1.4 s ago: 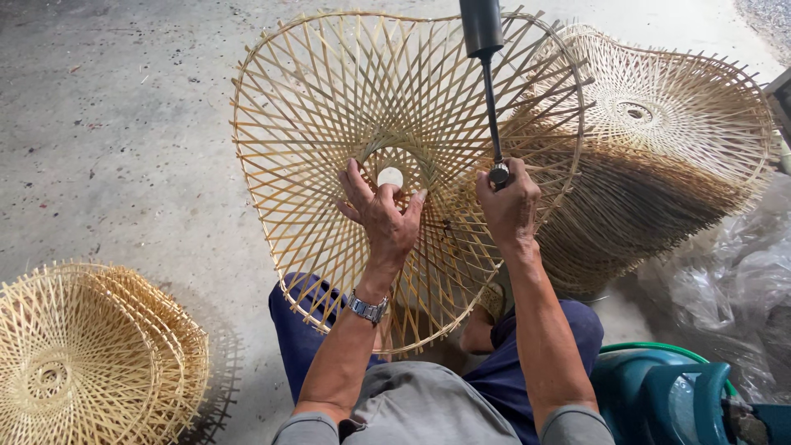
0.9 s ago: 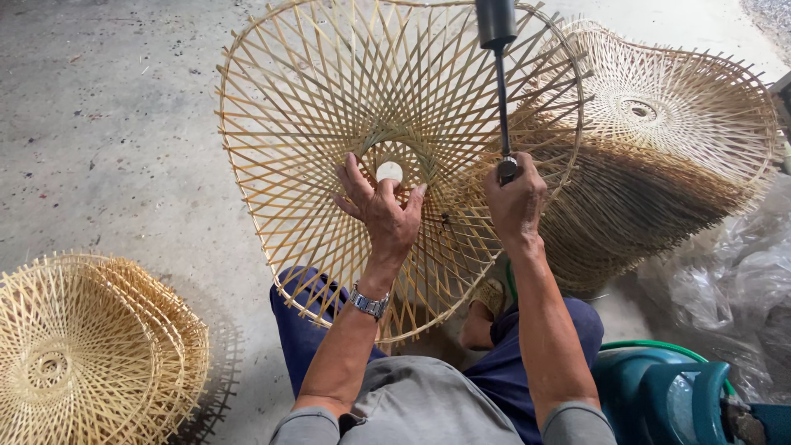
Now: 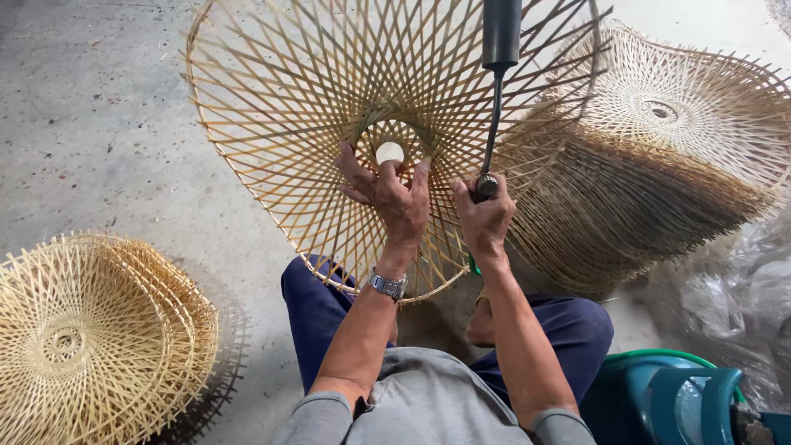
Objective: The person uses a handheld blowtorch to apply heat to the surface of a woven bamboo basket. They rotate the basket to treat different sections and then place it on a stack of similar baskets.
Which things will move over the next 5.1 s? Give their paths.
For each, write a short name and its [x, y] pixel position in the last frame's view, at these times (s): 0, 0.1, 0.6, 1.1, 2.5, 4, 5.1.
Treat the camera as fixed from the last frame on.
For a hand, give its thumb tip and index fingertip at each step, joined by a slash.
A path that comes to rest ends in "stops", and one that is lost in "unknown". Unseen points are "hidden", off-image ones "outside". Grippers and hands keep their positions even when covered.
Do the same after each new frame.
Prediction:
woven bamboo basket: [395, 138] [396, 142] [390, 143] [395, 174] [370, 256] stops
handheld gas blowtorch: [494, 124] [493, 126] [647, 134] [633, 153] [516, 175] [516, 180] [517, 183]
left hand: [427, 162]/[402, 170] [425, 163]/[401, 172] [403, 156]/[379, 164] [385, 153]/[363, 149] [367, 245]/[377, 228] [362, 260]/[364, 232] [363, 253]/[363, 231]
right hand: [456, 184]/[475, 189] [457, 184]/[474, 187] [569, 185]/[580, 179] [566, 194]/[573, 176] [478, 227]/[488, 210] [477, 233]/[486, 216] [478, 237]/[487, 220]

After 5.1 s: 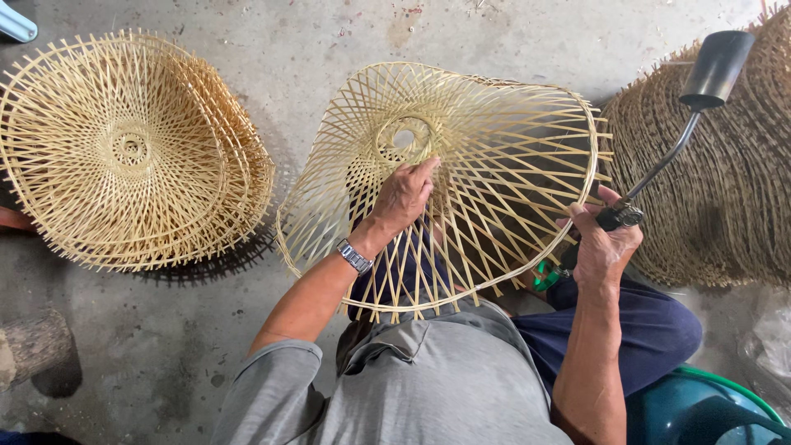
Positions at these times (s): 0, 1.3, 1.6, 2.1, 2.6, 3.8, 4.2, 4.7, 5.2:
left hand: [430, 179]/[438, 154] [430, 196]/[444, 158] [429, 192]/[443, 160] [435, 203]/[434, 158] [435, 201]/[430, 159] [422, 194]/[415, 150] [420, 191]/[420, 157] [422, 194]/[426, 160] [424, 188]/[436, 165]

